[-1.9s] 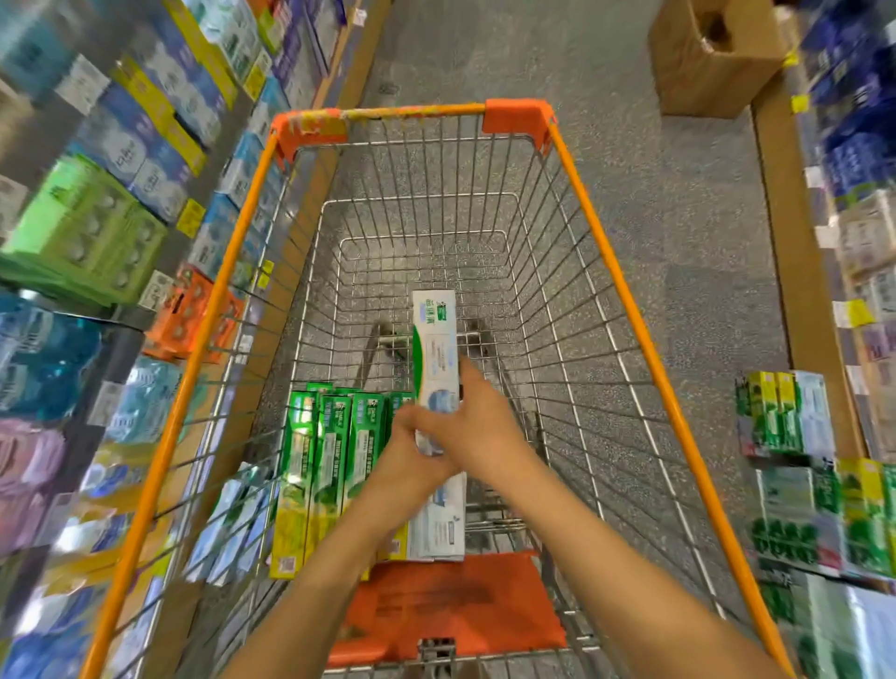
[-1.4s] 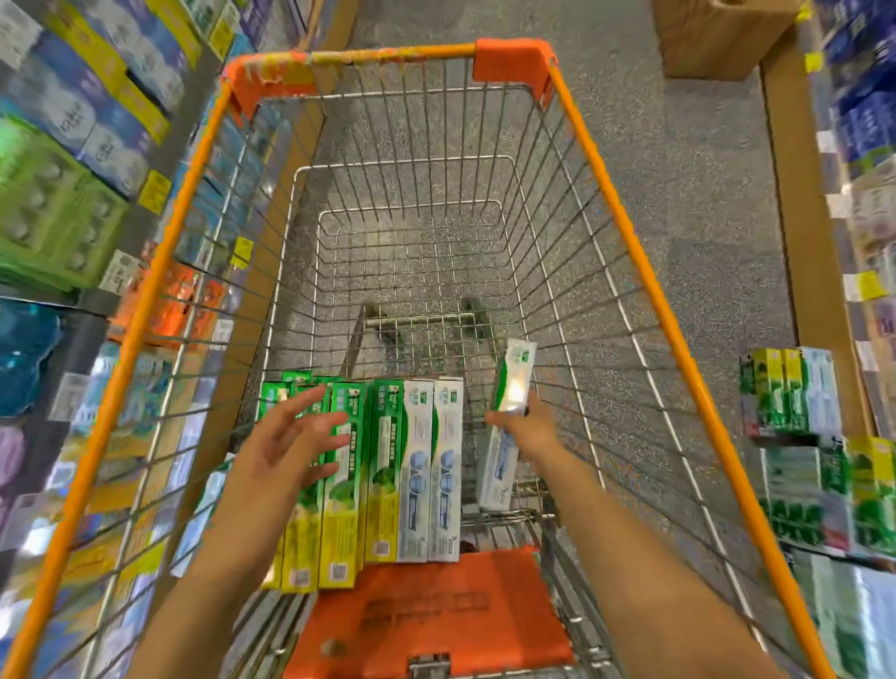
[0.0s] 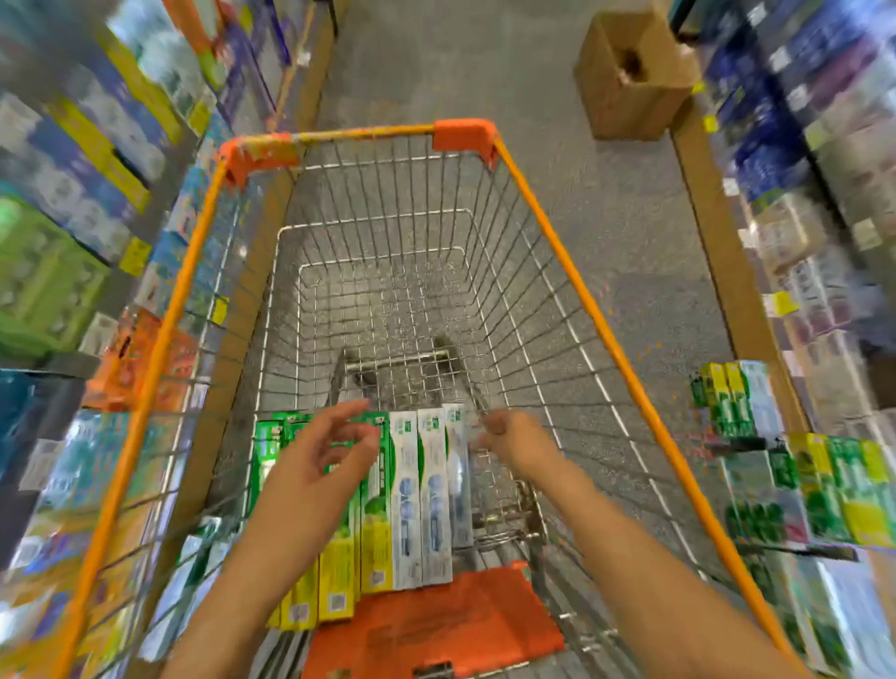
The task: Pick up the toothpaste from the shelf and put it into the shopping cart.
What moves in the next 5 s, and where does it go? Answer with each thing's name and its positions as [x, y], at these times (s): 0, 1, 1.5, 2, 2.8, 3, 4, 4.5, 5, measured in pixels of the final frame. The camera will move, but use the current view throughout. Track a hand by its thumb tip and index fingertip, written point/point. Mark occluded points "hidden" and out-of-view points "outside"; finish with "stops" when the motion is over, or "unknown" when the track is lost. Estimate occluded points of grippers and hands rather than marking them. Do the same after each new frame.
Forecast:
white and blue toothpaste box: hidden hidden hidden [855, 623] [855, 623] [855, 623] [845, 624] outside outside

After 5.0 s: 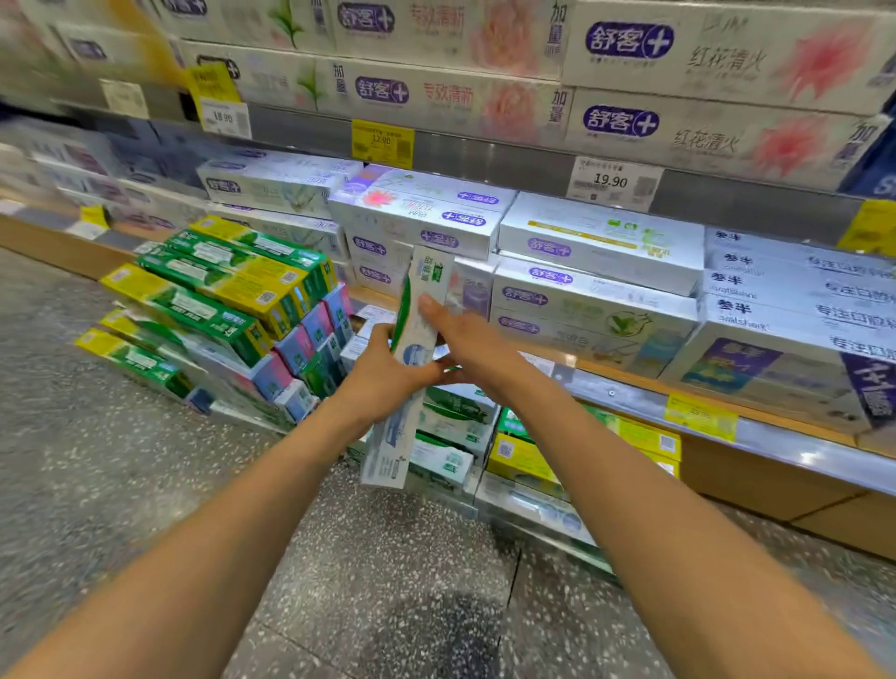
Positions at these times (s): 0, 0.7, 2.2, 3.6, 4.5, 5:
white and blue toothpaste box: [407, 367] [359, 382] hidden hidden hidden hidden
white and blue toothpaste box: [358, 350] [415, 376] hidden hidden hidden hidden
left hand: [450, 358]/[412, 327] [394, 353]/[365, 346] unknown
right hand: [417, 297]/[409, 326] [456, 400]/[462, 369] unknown

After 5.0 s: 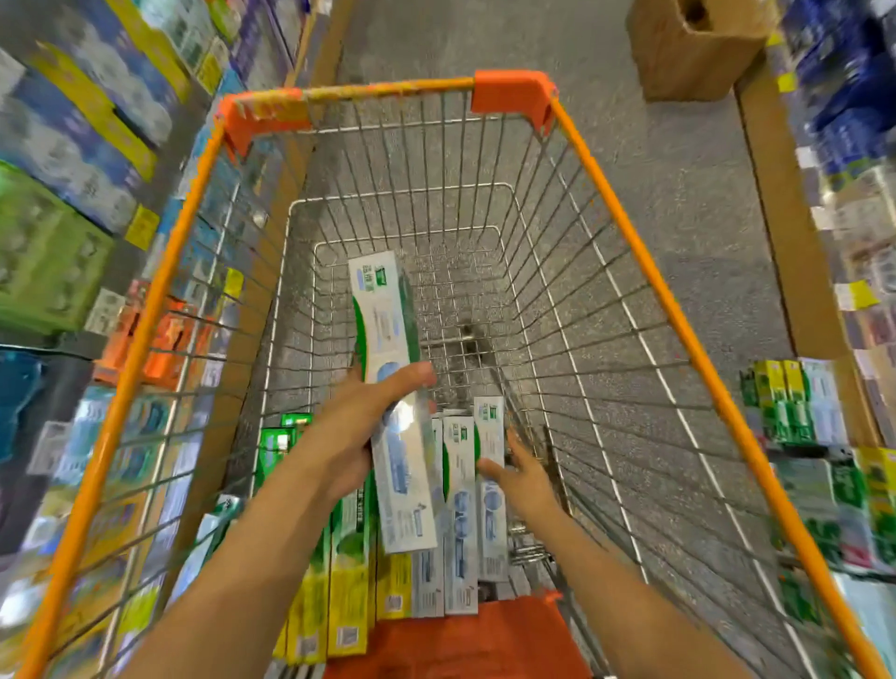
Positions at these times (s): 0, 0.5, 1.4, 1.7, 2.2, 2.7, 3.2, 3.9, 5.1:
white and blue toothpaste box: [393, 402] [454, 422] [533, 474] [515, 497] [501, 510] [501, 510] hidden hidden hidden
white and teal toothpaste box: hidden hidden hidden hidden hidden hidden outside outside [879, 645]
left hand: [428, 372]/[416, 357] [492, 394]/[474, 372] [473, 408]/[450, 371] [455, 410]/[437, 386] [481, 382]/[470, 359] unknown
right hand: [476, 471]/[494, 432] [514, 393]/[509, 405] [509, 443]/[538, 405] [491, 464]/[507, 431] [531, 444]/[547, 399] unknown

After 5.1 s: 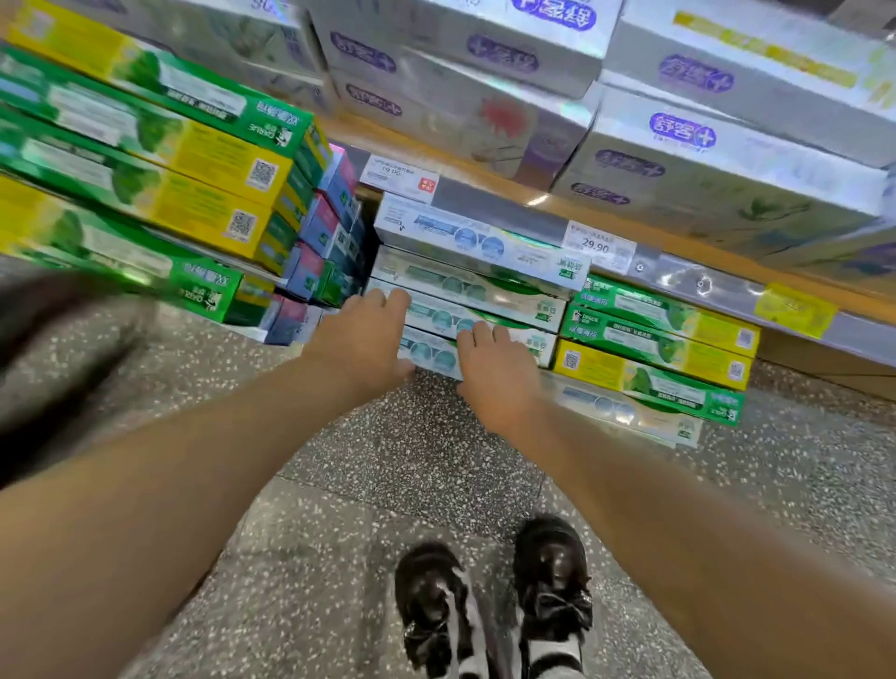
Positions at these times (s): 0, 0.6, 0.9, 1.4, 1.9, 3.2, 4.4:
white and teal toothpaste box: [456, 322] [451, 333] [496, 323] hidden hidden hidden hidden
left hand: [416, 356]/[404, 295] [414, 354]/[403, 292] [433, 398]/[421, 233] unknown
right hand: [466, 384]/[464, 333] [462, 375]/[475, 314] [494, 369]/[484, 286] unknown

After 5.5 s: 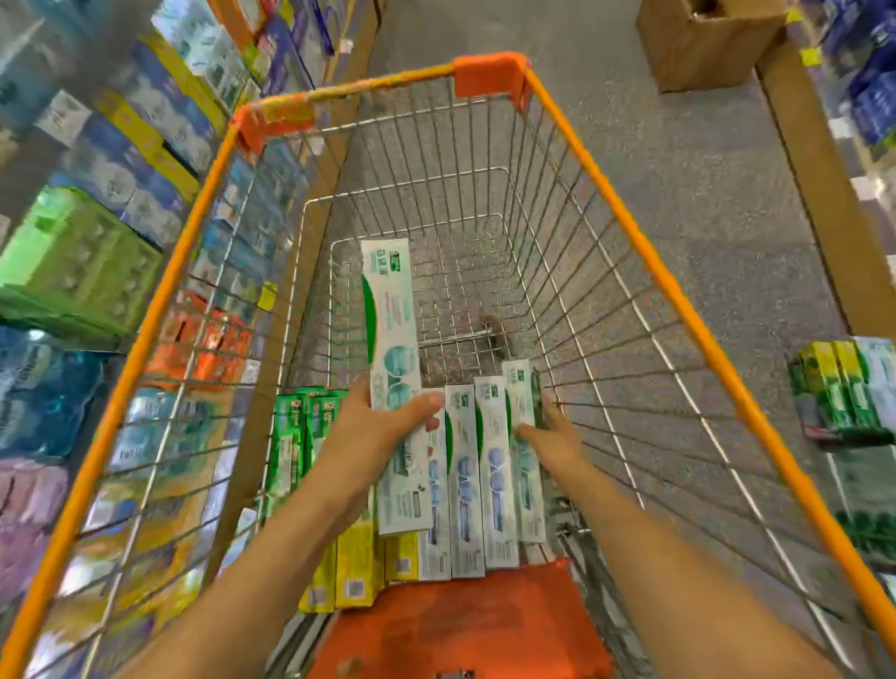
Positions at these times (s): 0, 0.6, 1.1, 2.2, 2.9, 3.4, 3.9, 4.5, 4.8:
white and teal toothpaste box: [396, 385] [471, 394] [455, 394] [525, 463] [655, 567] hidden hidden hidden hidden
left hand: [440, 395]/[420, 375] [510, 405]/[488, 386] [494, 405]/[472, 388] [465, 403]/[431, 370] [428, 436]/[358, 276] unknown
right hand: [514, 436]/[535, 402] [534, 444]/[525, 439] [503, 306]/[488, 325] [521, 453]/[530, 417] [755, 390]/[729, 253] unknown

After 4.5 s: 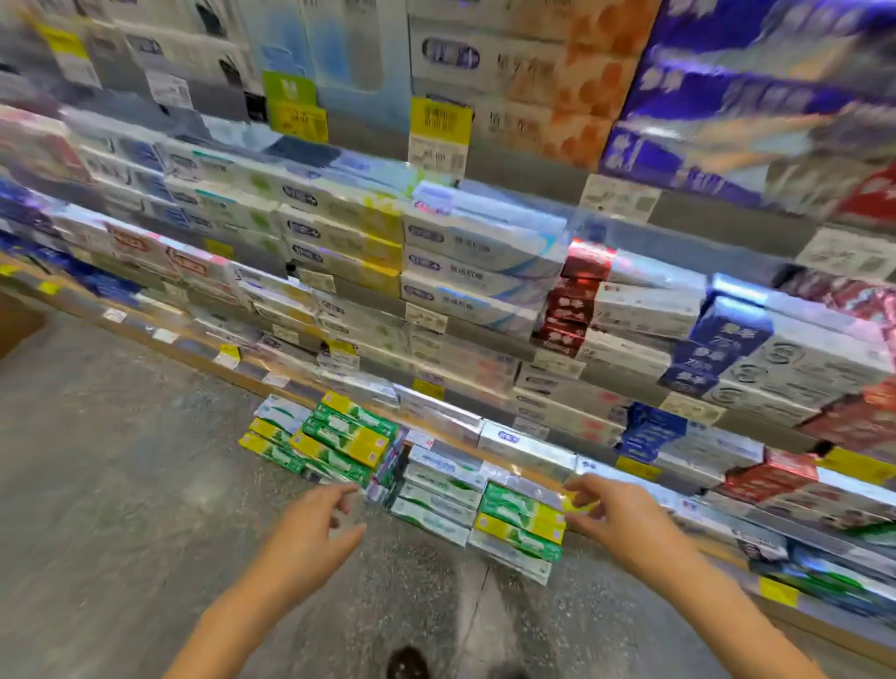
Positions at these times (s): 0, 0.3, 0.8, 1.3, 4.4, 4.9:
left hand: [364, 526]/[360, 488] [426, 484]/[423, 458] [440, 464]/[438, 449] [442, 465]/[449, 464] unknown
right hand: [560, 518]/[556, 490] [490, 492]/[493, 480] [448, 472]/[453, 461] [457, 467]/[449, 462] unknown

